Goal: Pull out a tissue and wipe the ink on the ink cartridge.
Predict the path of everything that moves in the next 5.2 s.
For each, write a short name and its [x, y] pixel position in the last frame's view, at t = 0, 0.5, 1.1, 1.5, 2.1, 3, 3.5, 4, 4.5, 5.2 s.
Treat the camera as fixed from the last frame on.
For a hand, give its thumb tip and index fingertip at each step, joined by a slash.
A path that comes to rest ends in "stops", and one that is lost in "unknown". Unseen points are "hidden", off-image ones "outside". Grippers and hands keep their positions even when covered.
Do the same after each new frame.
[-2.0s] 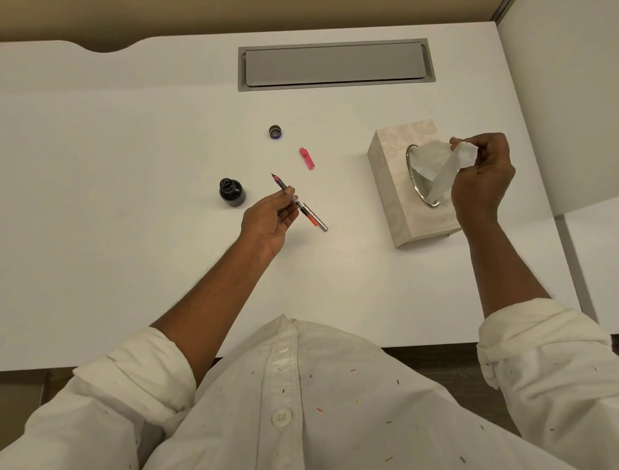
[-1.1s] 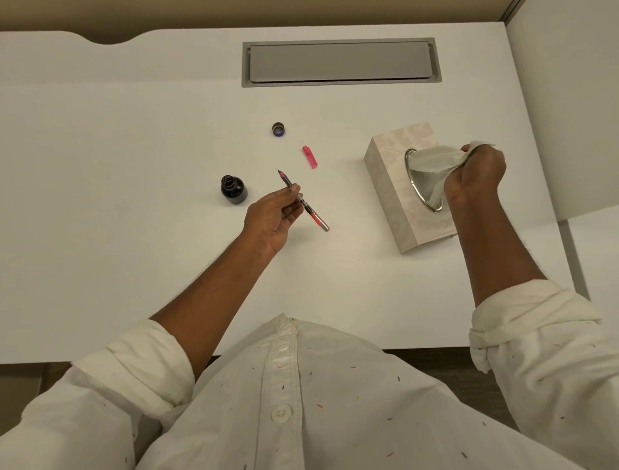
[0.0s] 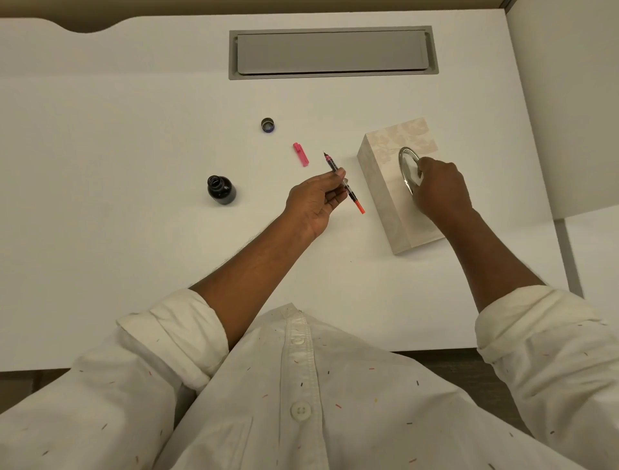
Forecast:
pink-tipped fountain pen section with ink cartridge: [344, 183] [348, 183] [346, 184] [372, 187] [400, 186] [401, 184] [399, 185] [374, 185] [302, 190] [232, 206]
white tissue: [413, 172] [428, 176] [436, 172] [429, 172] [425, 173] [432, 170] [458, 164] [469, 132] [362, 138] [278, 147]
left hand: [344, 176]/[344, 177] [348, 176]/[347, 177] [346, 177]/[345, 177] [375, 180]/[375, 180] [403, 181]/[402, 182] [404, 179]/[402, 181] [401, 182]/[401, 183] [374, 181]/[377, 181] [297, 186]/[302, 185] [228, 199]/[232, 199]
right hand: [423, 179]/[423, 179] [433, 169]/[432, 167] [442, 155]/[456, 155] [454, 156]/[452, 147] [458, 162]/[432, 153] [471, 165]/[449, 144] [512, 161]/[495, 130] [536, 127]/[527, 97] [360, 121]/[403, 103] [311, 171]/[298, 159]

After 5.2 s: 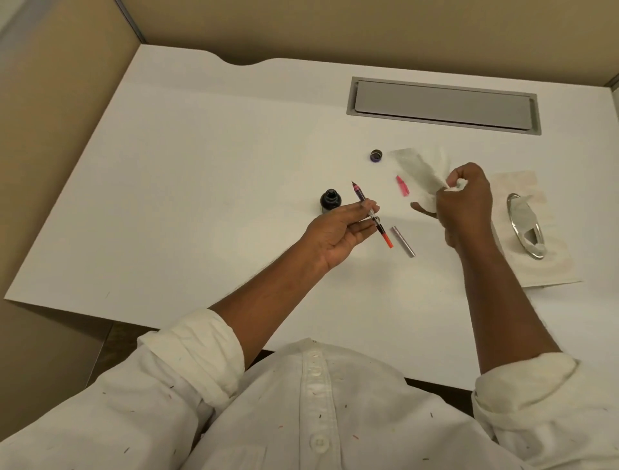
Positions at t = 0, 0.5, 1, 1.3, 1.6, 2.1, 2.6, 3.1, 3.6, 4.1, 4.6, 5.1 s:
pink-tipped fountain pen section with ink cartridge: [372, 213] [361, 223] [344, 215] [344, 210] [349, 212] [349, 213] [355, 209] [357, 208] [355, 209] [357, 214] [359, 215] [362, 217]
white tissue: [426, 172] [402, 196] [377, 173] [382, 172] [387, 174] [380, 147] [367, 155] [367, 166] [364, 174] [364, 177] [371, 179] [375, 180]
left hand: [369, 207]/[375, 207] [361, 214]/[364, 216] [345, 209]/[348, 209] [345, 203]/[348, 204] [350, 206]/[354, 208] [351, 206]/[355, 207] [357, 201]/[360, 203] [361, 199]/[363, 202] [361, 202]/[359, 204] [361, 206]/[361, 210] [363, 208]/[363, 211] [366, 209]/[365, 214]
right hand: [449, 196]/[446, 183] [411, 173]/[404, 178] [377, 175]/[384, 170] [388, 168]/[385, 169] [385, 173]/[384, 175] [378, 156]/[382, 155] [365, 171]/[377, 161] [371, 178]/[374, 158] [386, 165]/[368, 166] [373, 172]/[370, 173] [370, 182]/[372, 174] [366, 187]/[369, 182]

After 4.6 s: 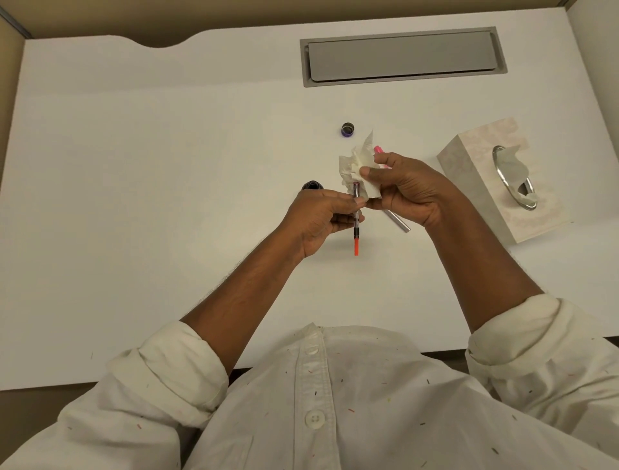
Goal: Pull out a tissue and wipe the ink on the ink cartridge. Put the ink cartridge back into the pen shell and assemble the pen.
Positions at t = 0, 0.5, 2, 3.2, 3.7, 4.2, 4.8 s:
pink-tipped fountain pen section with ink cartridge: [356, 213] [359, 213] [358, 208] [363, 202] [367, 199] [366, 204] [376, 200]
white tissue: [360, 169] [363, 168] [370, 168] [371, 183] [352, 186] [355, 196] [361, 187]
left hand: [359, 205]/[360, 208] [362, 204]/[361, 208] [359, 199]/[365, 200] [363, 194]/[367, 189] [366, 195]/[367, 184] [367, 197]/[367, 190] [377, 193]/[378, 188]
right hand: [360, 173]/[360, 162] [355, 177]/[356, 170] [369, 166]/[365, 154] [369, 187]/[372, 172] [362, 190]/[356, 182] [363, 202]/[367, 195] [376, 192]/[375, 187]

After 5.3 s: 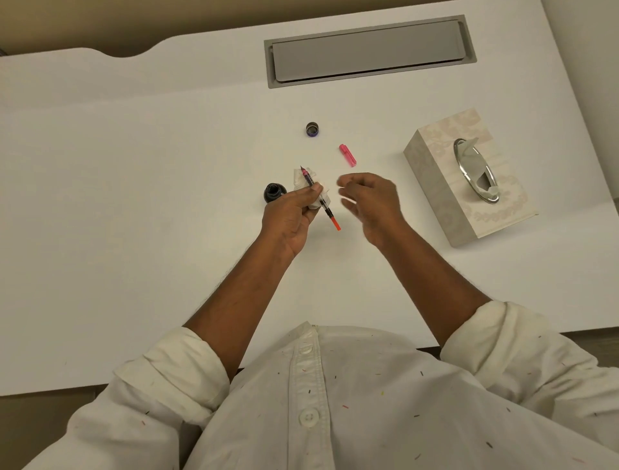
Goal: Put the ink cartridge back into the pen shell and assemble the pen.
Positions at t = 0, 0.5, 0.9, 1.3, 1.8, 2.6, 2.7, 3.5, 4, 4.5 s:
pink-tipped fountain pen section with ink cartridge: [320, 198] [323, 200] [324, 198] [321, 181] [324, 186] stops
silver pen shell: hidden [362, 217] [368, 208] [369, 236] [367, 232] [367, 229] [365, 228] [357, 212] [353, 207] [352, 206]
white tissue: [309, 188] [311, 190] [312, 187] [307, 173] [309, 177] [311, 177] [312, 179] [317, 180] stops
left hand: [321, 191]/[320, 185] [324, 192]/[320, 184] [325, 188]/[321, 181] [321, 173]/[316, 166] [323, 177]/[318, 172] [326, 177]/[320, 174] [328, 179]/[324, 173] [333, 179]/[328, 175] stops
right hand: [351, 188]/[346, 182] [366, 234]/[379, 224] [382, 223]/[382, 227] [378, 256]/[384, 254] [377, 252]/[383, 251] [378, 250]/[384, 248] [377, 249]/[383, 247] [369, 233]/[373, 227] [371, 219]/[360, 223] [359, 229]/[368, 217]

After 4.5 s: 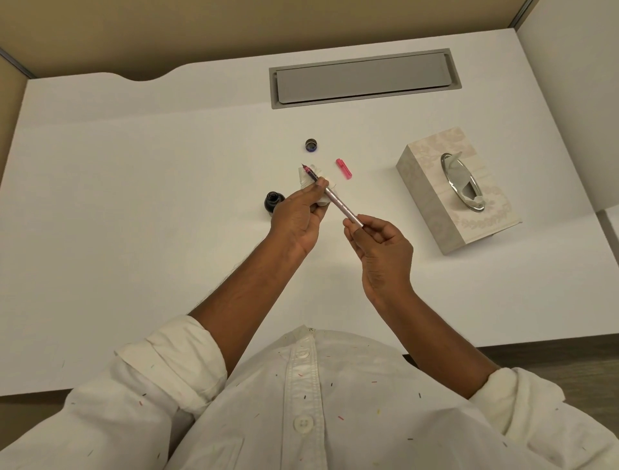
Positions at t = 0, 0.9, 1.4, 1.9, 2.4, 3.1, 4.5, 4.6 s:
pink-tipped fountain pen section with ink cartridge: [322, 186] [324, 185] [324, 185] [327, 186] [332, 184] [331, 184] [335, 189] [335, 188]
white tissue: [313, 185] [317, 184] [316, 184] [320, 185] [329, 184] [327, 180] [331, 186] [331, 185]
left hand: [327, 185]/[327, 181] [329, 186]/[329, 181] [328, 187]/[329, 183] [331, 187]/[332, 182] [336, 184]/[339, 182] [331, 181]/[335, 179] [334, 188]/[339, 189] [334, 188]/[340, 189]
right hand: [351, 229]/[359, 218] [360, 215]/[346, 229] [355, 221]/[351, 223] [349, 225]/[352, 222] [366, 215]/[347, 233] [363, 218]/[345, 231] [352, 225]/[345, 231] [356, 226]/[345, 231]

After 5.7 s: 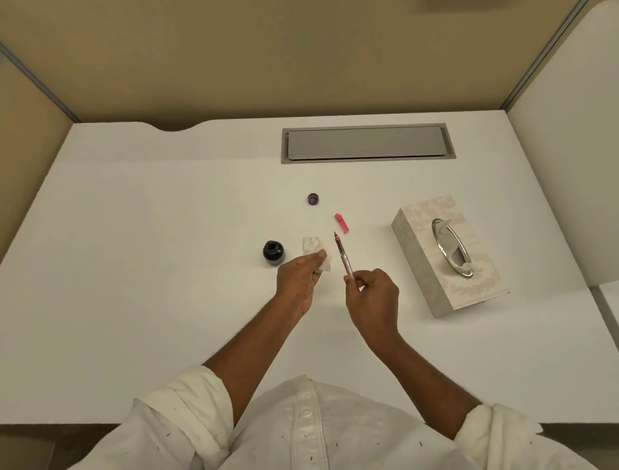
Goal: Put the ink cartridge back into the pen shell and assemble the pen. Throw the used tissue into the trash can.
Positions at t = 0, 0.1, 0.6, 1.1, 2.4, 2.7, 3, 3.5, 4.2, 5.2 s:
pink-tipped fountain pen section with ink cartridge: [342, 253] [345, 254] [339, 257] [344, 261] [342, 263] [342, 263] [341, 263] [341, 263] [340, 269] hidden
silver pen shell: [349, 271] [350, 269] [344, 271] [347, 275] [345, 275] [346, 276] [346, 277] [347, 279] [345, 288] hidden
white tissue: [315, 253] [310, 253] [298, 252] [303, 258] [300, 264] [299, 265] [299, 265] [299, 267] [275, 283] outside
left hand: [325, 257]/[323, 253] [320, 264]/[320, 256] [305, 264]/[306, 255] [308, 270]/[310, 260] [307, 277]/[307, 268] [306, 276]/[306, 267] [306, 277]/[306, 268] [306, 280]/[307, 271] [286, 299]/[281, 294] outside
right hand: [352, 277]/[353, 276] [353, 277]/[354, 279] [345, 280]/[346, 287] [349, 283]/[348, 290] [347, 285]/[348, 290] [346, 286]/[348, 290] [345, 286]/[349, 289] [340, 289]/[351, 287] [291, 283]/[286, 284] outside

